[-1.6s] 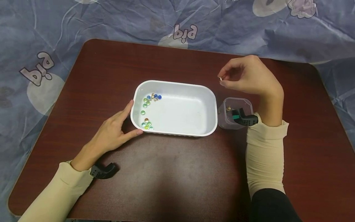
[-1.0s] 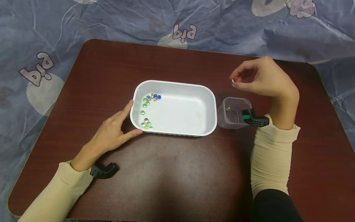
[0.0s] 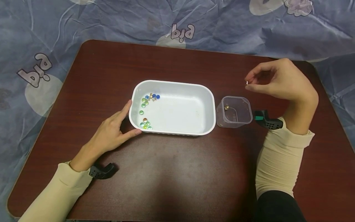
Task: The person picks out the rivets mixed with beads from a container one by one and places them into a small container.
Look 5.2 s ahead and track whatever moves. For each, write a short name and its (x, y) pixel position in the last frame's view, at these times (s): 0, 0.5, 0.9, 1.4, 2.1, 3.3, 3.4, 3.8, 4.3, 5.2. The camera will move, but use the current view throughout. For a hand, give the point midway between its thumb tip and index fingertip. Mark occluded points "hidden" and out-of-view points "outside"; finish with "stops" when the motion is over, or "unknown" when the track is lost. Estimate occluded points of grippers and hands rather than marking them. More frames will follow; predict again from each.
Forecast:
right hand: (252, 85) (258, 84) (259, 86) (258, 85) (248, 78) (208, 72) (205, 71) (190, 70) (178, 67) (161, 78)

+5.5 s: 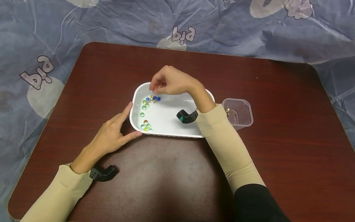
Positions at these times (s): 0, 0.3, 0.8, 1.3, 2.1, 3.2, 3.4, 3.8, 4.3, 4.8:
right hand: (158, 92) (156, 96) (157, 99) (160, 99) (162, 103) (164, 103) (164, 103) (161, 101) stops

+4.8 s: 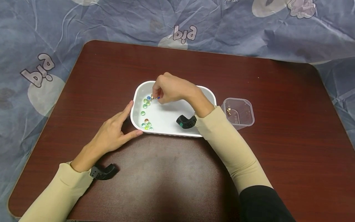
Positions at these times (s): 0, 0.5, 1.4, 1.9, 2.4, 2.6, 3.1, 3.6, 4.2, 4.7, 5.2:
small gold rivet: hidden (160, 97) (166, 95) (172, 95) (182, 92) (185, 90) (194, 89) (203, 88) (211, 85) (221, 83) (229, 82)
right hand: (163, 98) (165, 98) (170, 97) (177, 96) (187, 92) (190, 91) (200, 90) (210, 88) (216, 86) (226, 84) (234, 85)

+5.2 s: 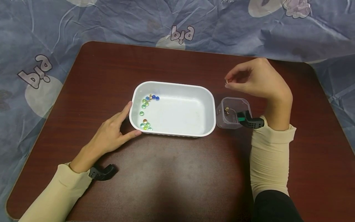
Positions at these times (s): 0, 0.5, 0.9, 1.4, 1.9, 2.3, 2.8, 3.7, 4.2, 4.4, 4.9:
small gold rivet: (227, 81) (233, 82) (238, 82) (243, 85) hidden hidden hidden hidden hidden hidden hidden
right hand: (231, 84) (238, 85) (244, 85) (249, 87) (250, 88) (248, 88) (244, 88) (225, 84) (215, 84) (211, 84) (191, 89)

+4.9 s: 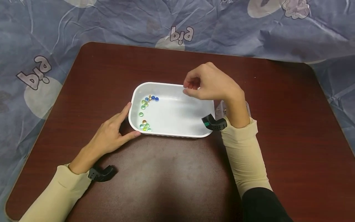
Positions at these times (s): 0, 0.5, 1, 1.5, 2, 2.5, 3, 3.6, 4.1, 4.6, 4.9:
right hand: (190, 90) (178, 84) (170, 82) (160, 80) (154, 91) (152, 99) (152, 101) (154, 102) (159, 99) stops

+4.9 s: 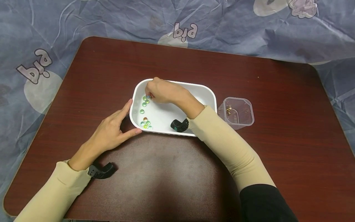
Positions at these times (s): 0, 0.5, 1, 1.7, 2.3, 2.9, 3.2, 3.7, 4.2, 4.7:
right hand: (159, 97) (160, 97) (160, 98) (161, 99) (160, 98) (157, 96) (157, 95) (157, 95) (162, 97) (169, 98)

